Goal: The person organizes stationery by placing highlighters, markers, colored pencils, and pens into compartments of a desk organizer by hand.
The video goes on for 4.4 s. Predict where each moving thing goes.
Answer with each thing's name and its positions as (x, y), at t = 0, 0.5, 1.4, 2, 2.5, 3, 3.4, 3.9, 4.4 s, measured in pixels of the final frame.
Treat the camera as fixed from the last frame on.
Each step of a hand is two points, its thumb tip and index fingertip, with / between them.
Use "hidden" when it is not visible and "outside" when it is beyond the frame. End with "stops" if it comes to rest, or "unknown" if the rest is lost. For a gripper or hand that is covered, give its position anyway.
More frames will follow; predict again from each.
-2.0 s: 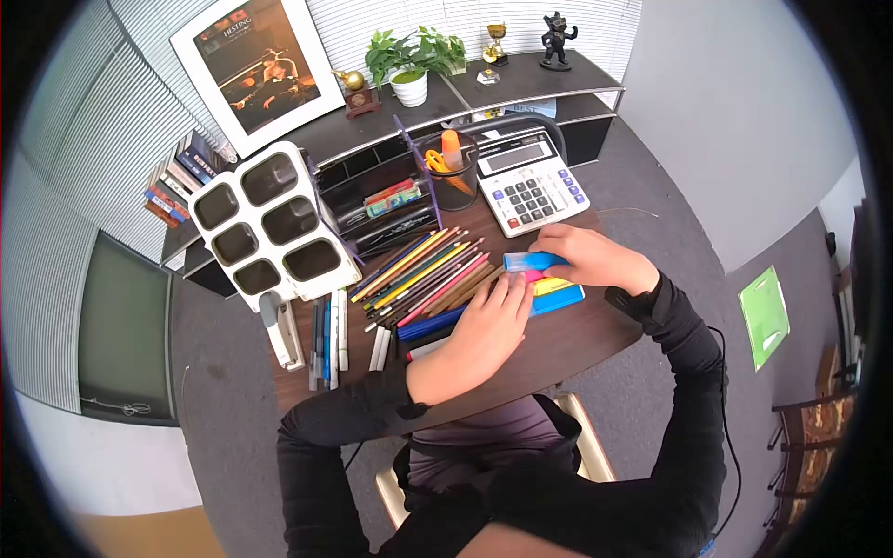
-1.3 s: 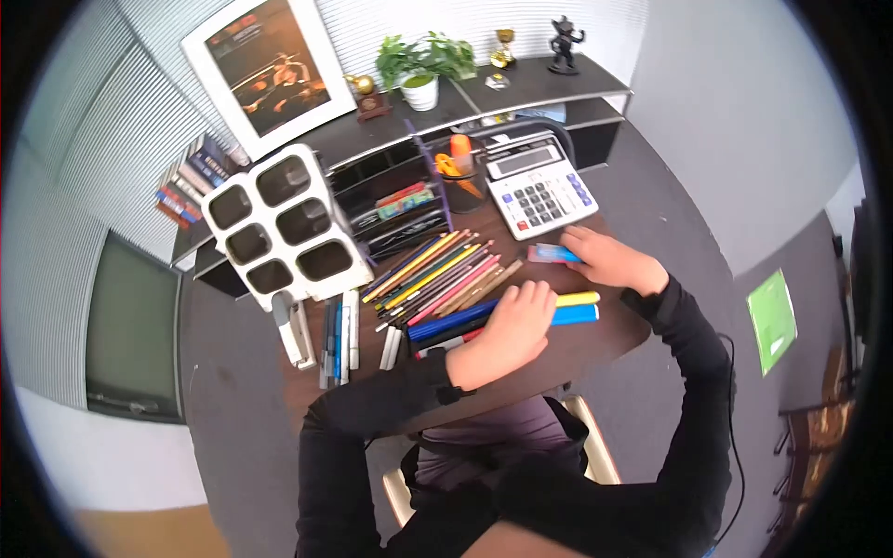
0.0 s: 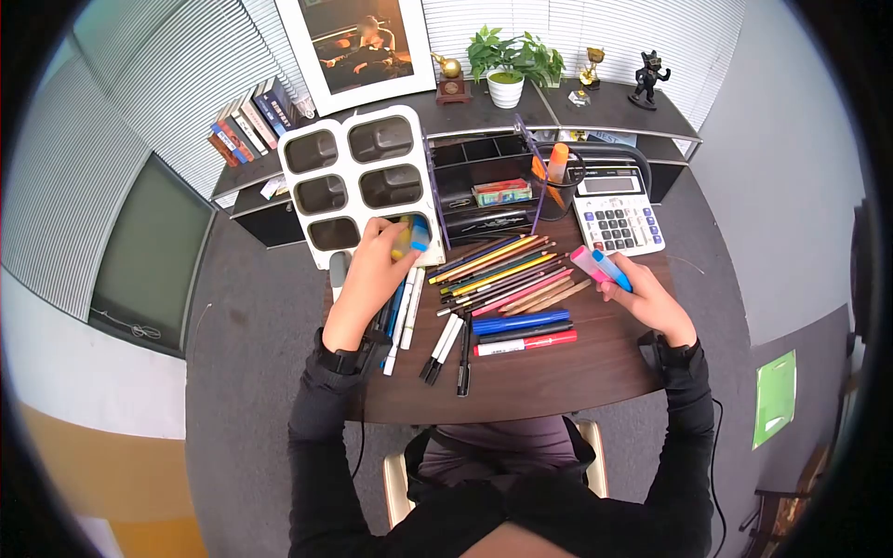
yellow and blue highlighters: (412, 237) (409, 235) (409, 230) (414, 229) (369, 205) (367, 205) (368, 207) (363, 212) (370, 198)
pink and blue highlighters: (601, 269) (577, 265) (485, 213) (507, 197) (498, 172) (380, 165) (371, 192) (380, 203) (389, 197)
left hand: (415, 253)/(404, 223) (418, 263)/(407, 219) (406, 271)/(414, 231) (398, 260)/(416, 246) (353, 232)/(353, 214) (374, 222)/(372, 190) (373, 220)/(360, 194) (377, 215)/(365, 187) (373, 216)/(367, 182)
right hand: (602, 288)/(604, 277) (579, 279)/(579, 258) (470, 251)/(491, 229) (491, 230)/(517, 212) (452, 197)/(470, 184) (369, 198)/(390, 163) (394, 198)/(391, 189) (401, 196)/(386, 187) (400, 202)/(395, 192)

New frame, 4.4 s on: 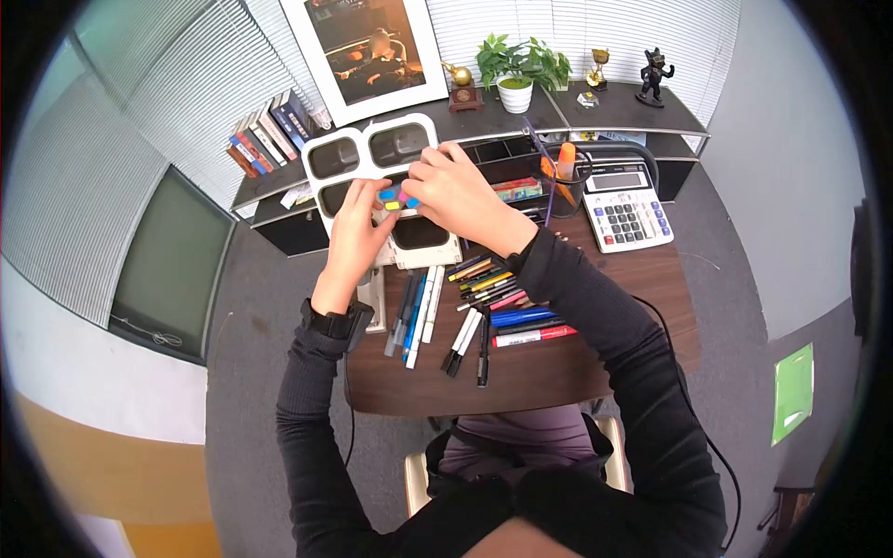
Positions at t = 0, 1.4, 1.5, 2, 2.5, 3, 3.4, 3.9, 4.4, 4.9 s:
red, black and blue markers: (530, 325) (525, 332) (529, 332) (520, 325) (505, 310) (447, 299) (430, 286) (425, 273) (412, 275) (323, 235)
left hand: (395, 217)/(388, 185) (481, 378)/(490, 343) (479, 380)/(488, 347) (484, 361)/(472, 313) (492, 333)/(495, 305) (428, 320)/(437, 288) (415, 309)/(418, 293) (413, 297)/(421, 274) (406, 314)/(407, 290) (321, 266)/(310, 245)
right hand: (419, 202)/(414, 193) (547, 337)/(535, 315) (546, 331)/(535, 315) (531, 321)/(520, 311) (520, 301)/(514, 295) (463, 292)/(468, 287) (459, 279)/(446, 254) (462, 251)/(454, 241) (435, 259)/(429, 244) (453, 255)/(434, 224)

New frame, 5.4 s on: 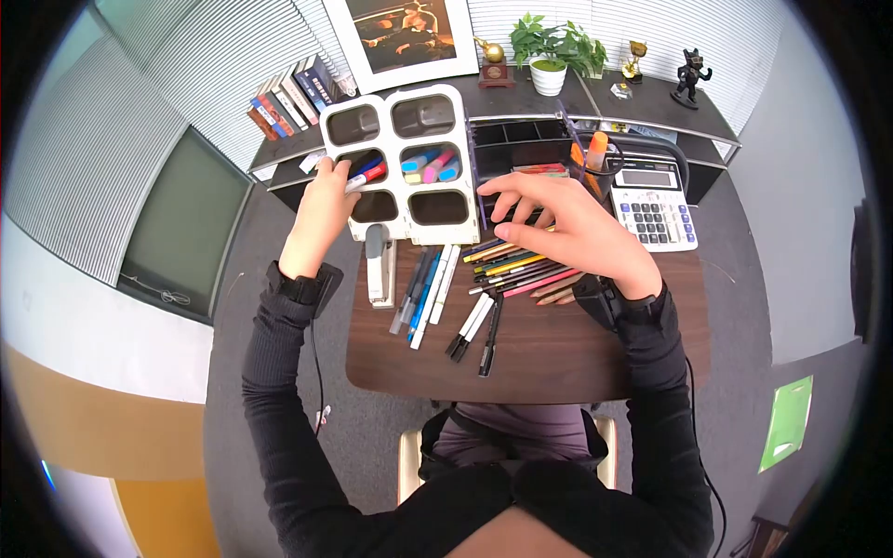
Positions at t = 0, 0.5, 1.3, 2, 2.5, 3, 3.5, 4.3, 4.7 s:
bunch of colored pencils: (522, 262) (522, 262) (522, 262) (522, 262) (547, 251) (567, 244) (579, 241) (570, 243) (568, 250)
left hand: (355, 195)/(347, 163) (371, 208)/(371, 162) (364, 248)/(363, 219) (446, 323)/(445, 292) (528, 288)/(521, 229) (528, 287)/(520, 233) (537, 286)/(531, 239) (532, 283)/(536, 235) (533, 285)/(539, 246)
right hand: (500, 230)/(484, 194) (506, 231)/(488, 200) (536, 239)/(524, 218) (591, 286)/(570, 264) (596, 300)/(581, 275) (606, 317)/(591, 288) (609, 314)/(597, 287) stops

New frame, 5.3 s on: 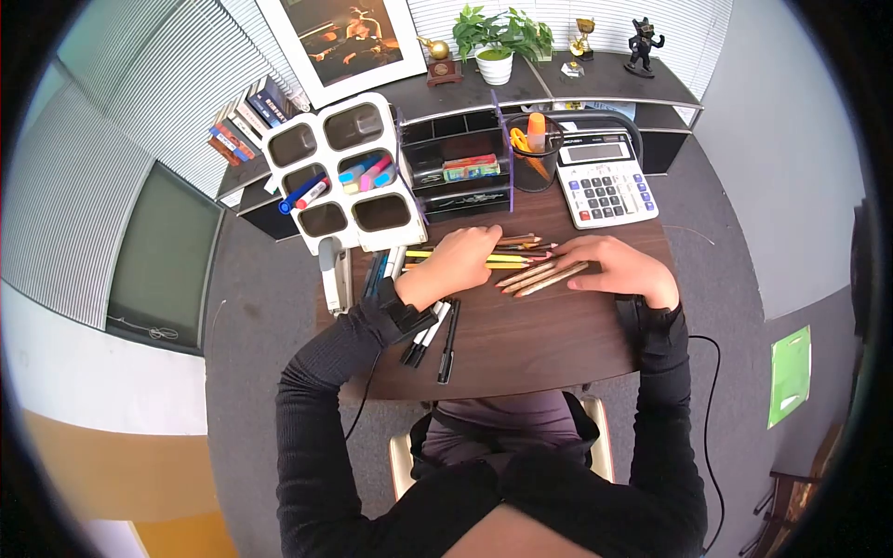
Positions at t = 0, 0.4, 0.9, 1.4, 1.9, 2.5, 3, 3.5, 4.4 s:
bunch of colored pencils: (486, 255) (389, 204) (321, 334) (425, 351) (444, 343) (399, 255) (345, 255) (367, 256) (375, 230)
white pens with black caps: (427, 333) (427, 333) (402, 274) (394, 287) stops
black pen: (449, 342) (449, 342) (436, 325) (419, 325) stops
left hand: (482, 265)/(489, 243) (416, 226)/(409, 200) (380, 334)/(350, 326) (465, 366)/(450, 326) (474, 362)/(464, 320) (436, 317)/(419, 288) (370, 297)/(367, 297) (379, 274)/(384, 283) (349, 234)/(397, 223)
right hand: (573, 289)/(558, 268) (479, 388)/(447, 357) (441, 322)/(414, 294) (411, 384)/(380, 344) (418, 374)/(415, 348) (364, 250)/(374, 235) (333, 286)/(332, 297) (355, 261)/(365, 282) (561, 284)/(531, 264)

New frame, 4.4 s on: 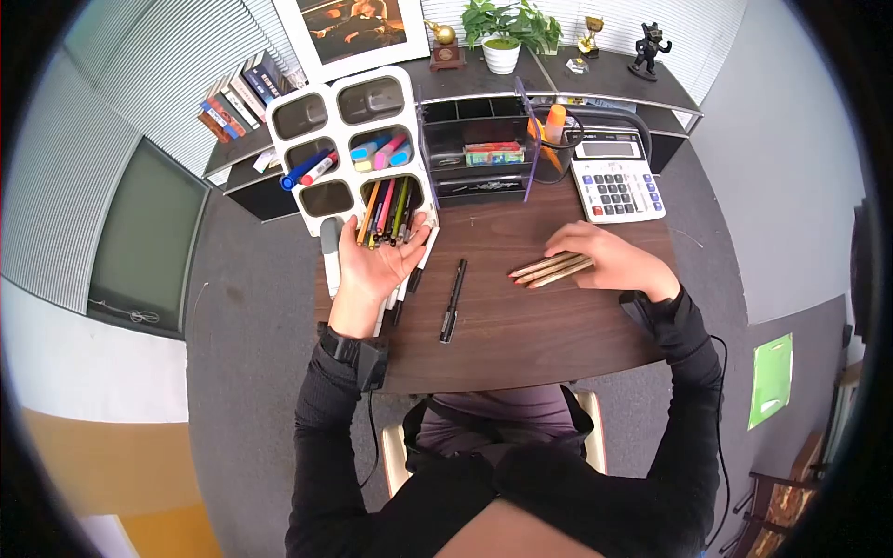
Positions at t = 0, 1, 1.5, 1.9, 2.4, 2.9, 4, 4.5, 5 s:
bunch of colored pencils: (388, 212) (372, 220) stops
bunch of plain wooden pencils: (551, 269) (382, 108) (378, 108) stops
white pens with black caps: (416, 273) (416, 273) (416, 273) (416, 273) (416, 273) (413, 273) (472, 236) (306, 205) (322, 196)
left hand: (356, 215)/(409, 206) (377, 294)/(397, 305) (348, 329)/(363, 335) (343, 322)/(357, 327) (399, 348)/(393, 317) (417, 356)/(401, 304) (405, 327)/(397, 288) (423, 330)/(408, 286) (416, 342)/(402, 299)
right hand: (578, 277)/(549, 255) (397, 119)/(399, 105) (358, 110)/(355, 105) (344, 106)/(342, 104) (442, 290)/(435, 276) (435, 307)/(414, 294) (451, 254)/(450, 236) (328, 220)/(318, 216) (349, 211)/(353, 209)

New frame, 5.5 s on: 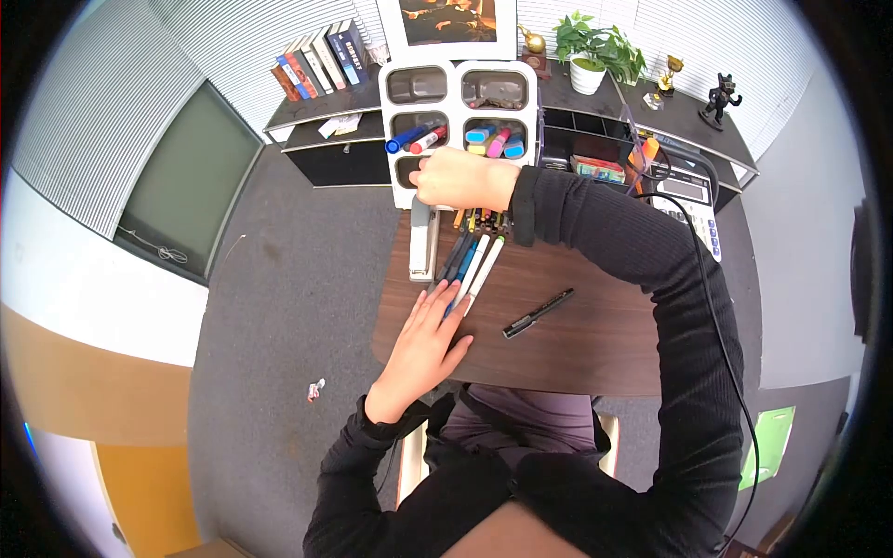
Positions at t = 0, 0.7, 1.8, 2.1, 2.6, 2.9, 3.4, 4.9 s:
black pen: (539, 312) (531, 314) (535, 264) (548, 269) (548, 269) (548, 269) (545, 282) (434, 92)
gray pens: (452, 262) (455, 260) (463, 275) (464, 270) (395, 107) (410, 100) (403, 100) (403, 100)
blue pen: (465, 265) (465, 265) (465, 265) (465, 265) (465, 265) (465, 265) (465, 265) (446, 296)
pair of white markers: (480, 271) (480, 271) (495, 281) stops
left hand: (467, 339)/(468, 297) (460, 331)/(462, 295) (444, 309)/(436, 289) (439, 312)/(435, 292) (369, 158)/(367, 133) (378, 117)/(386, 87) (443, 242)/(446, 210) (436, 323)/(433, 308)
right hand: (439, 190)/(445, 190) (554, 329)/(549, 317) (512, 323)/(485, 309) (506, 325)/(482, 310) (511, 326)/(485, 309) (568, 289)/(556, 274) (541, 303)/(522, 293) (433, 109)/(436, 90)

